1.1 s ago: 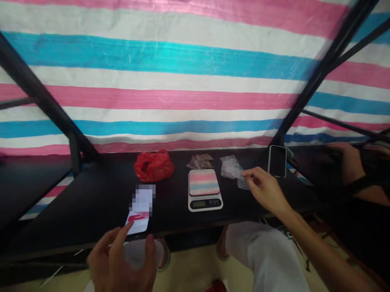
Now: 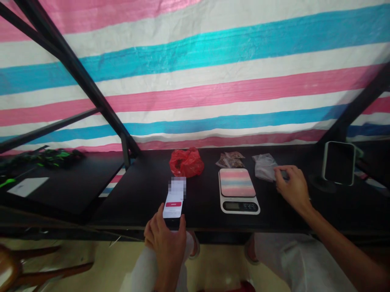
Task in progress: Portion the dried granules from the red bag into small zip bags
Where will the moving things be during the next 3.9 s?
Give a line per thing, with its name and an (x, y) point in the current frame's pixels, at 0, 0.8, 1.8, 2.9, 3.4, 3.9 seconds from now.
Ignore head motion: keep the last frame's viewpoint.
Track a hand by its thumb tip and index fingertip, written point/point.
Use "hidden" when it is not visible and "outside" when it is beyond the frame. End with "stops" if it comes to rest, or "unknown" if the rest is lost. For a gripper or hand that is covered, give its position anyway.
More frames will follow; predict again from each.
small clear zip bag: (270, 173) (239, 189) (230, 194) (230, 195) (222, 190) (207, 190)
left hand: (177, 214)/(162, 206) (241, 178)/(232, 180) (230, 181)/(235, 176) (233, 184)/(239, 178) (223, 180)/(224, 178) (209, 179)/(210, 178)
right hand: (277, 170)/(274, 171) (241, 178)/(237, 174) (233, 183)/(230, 182) (233, 184)/(230, 186) (235, 182)/(229, 182) (190, 162)/(182, 160)

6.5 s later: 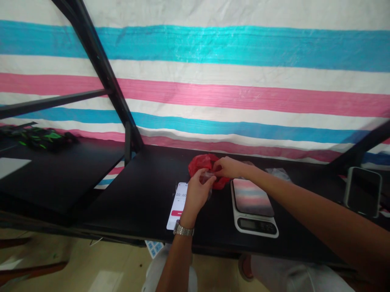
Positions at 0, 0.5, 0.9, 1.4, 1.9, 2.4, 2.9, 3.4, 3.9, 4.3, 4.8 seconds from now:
small clear zip bag: (207, 178) (209, 173) (210, 173) (200, 171) (200, 169) (200, 170) (196, 169) (197, 169) (192, 167) (194, 170) (214, 172)
left hand: (215, 177)/(211, 171) (215, 172)/(208, 162) (218, 172)/(211, 162) (207, 169)/(200, 160) (206, 166)/(201, 161) (208, 159)/(201, 159) (197, 157)/(194, 161) (199, 157)/(194, 160) (191, 155)/(188, 158) (195, 158)/(190, 157) (220, 174)/(215, 160)
right hand: (214, 174)/(215, 176) (217, 157)/(217, 162) (214, 165)/(214, 163) (217, 165)/(218, 165) (209, 167)/(212, 167) (214, 169)/(216, 170) (207, 170)/(208, 172) (207, 174)/(206, 176) (207, 173)/(207, 176) (212, 166)/(212, 169) (227, 159)/(225, 159)

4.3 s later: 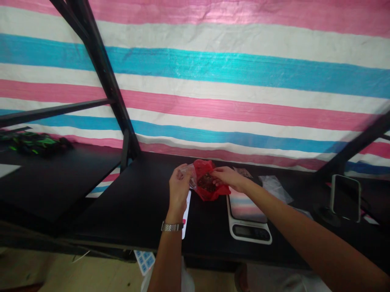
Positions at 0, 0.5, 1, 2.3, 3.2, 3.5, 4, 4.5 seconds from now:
small clear zip bag: (190, 177) (210, 180) (207, 180) (197, 177) (198, 174) (205, 173) (201, 174) (195, 177)
left hand: (192, 166)/(186, 165) (216, 181)/(211, 168) (216, 181)/(209, 169) (201, 169)/(196, 167) (204, 170)/(198, 163) (211, 175)/(208, 165) (208, 174)/(203, 164) (201, 171)/(195, 165)
right hand: (208, 173)/(207, 177) (222, 167)/(220, 167) (215, 174)/(212, 166) (206, 169)/(206, 167) (208, 165)/(207, 169) (212, 162)/(212, 163) (208, 162)/(207, 154) (204, 175)/(204, 176)

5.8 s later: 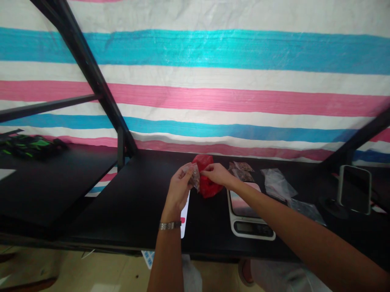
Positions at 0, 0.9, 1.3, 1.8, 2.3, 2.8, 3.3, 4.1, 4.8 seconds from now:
small clear zip bag: (194, 177) (203, 174) (200, 175) (200, 173) (191, 174) (193, 172) (191, 168) (199, 170) (192, 172)
left hand: (195, 165)/(193, 164) (213, 173)/(207, 158) (207, 172)/(201, 159) (206, 167)/(204, 162) (198, 162)/(194, 160) (199, 158)/(195, 159) (193, 155)/(191, 158) (208, 168)/(201, 154) (200, 167)/(191, 153)
right hand: (202, 172)/(203, 177) (210, 161)/(209, 158) (214, 161)/(213, 155) (206, 181)/(203, 181) (213, 169)/(212, 167) (209, 170)/(207, 169) (206, 173)/(204, 176) (209, 152)/(209, 155) (210, 164)/(210, 164)

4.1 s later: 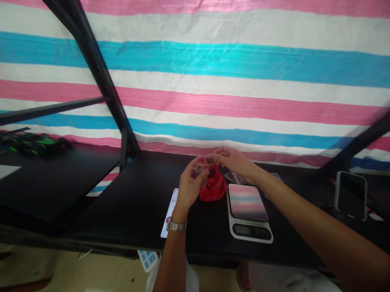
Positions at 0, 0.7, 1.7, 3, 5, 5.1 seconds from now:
small clear zip bag: (200, 172) (194, 174) (235, 196) (190, 170) (205, 182) (205, 182)
red plastic bag of granules: (212, 181) (212, 181) (212, 181) (204, 171) (199, 168) (199, 168)
left hand: (209, 170)/(202, 156) (201, 169)/(193, 156) unknown
right hand: (210, 155)/(210, 157) (211, 167)/(211, 166) (236, 186)/(232, 183) (217, 163)/(211, 163) (209, 177)/(210, 186) (208, 176)/(210, 187)

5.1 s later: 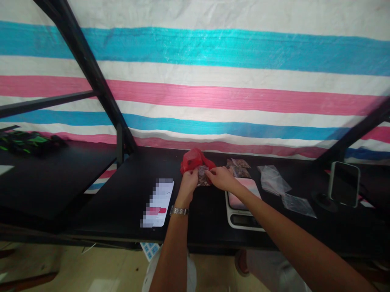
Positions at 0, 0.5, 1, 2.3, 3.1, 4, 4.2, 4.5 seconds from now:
small clear zip bag: (203, 176) (203, 176) (202, 175) (243, 188) (244, 194) stops
right hand: (206, 170)/(208, 180) (202, 168)/(207, 180) (203, 169)/(205, 178) (252, 182)/(244, 183) (287, 180)/(277, 180) (262, 207)/(258, 182) (255, 215)/(251, 184) (256, 214)/(253, 183)

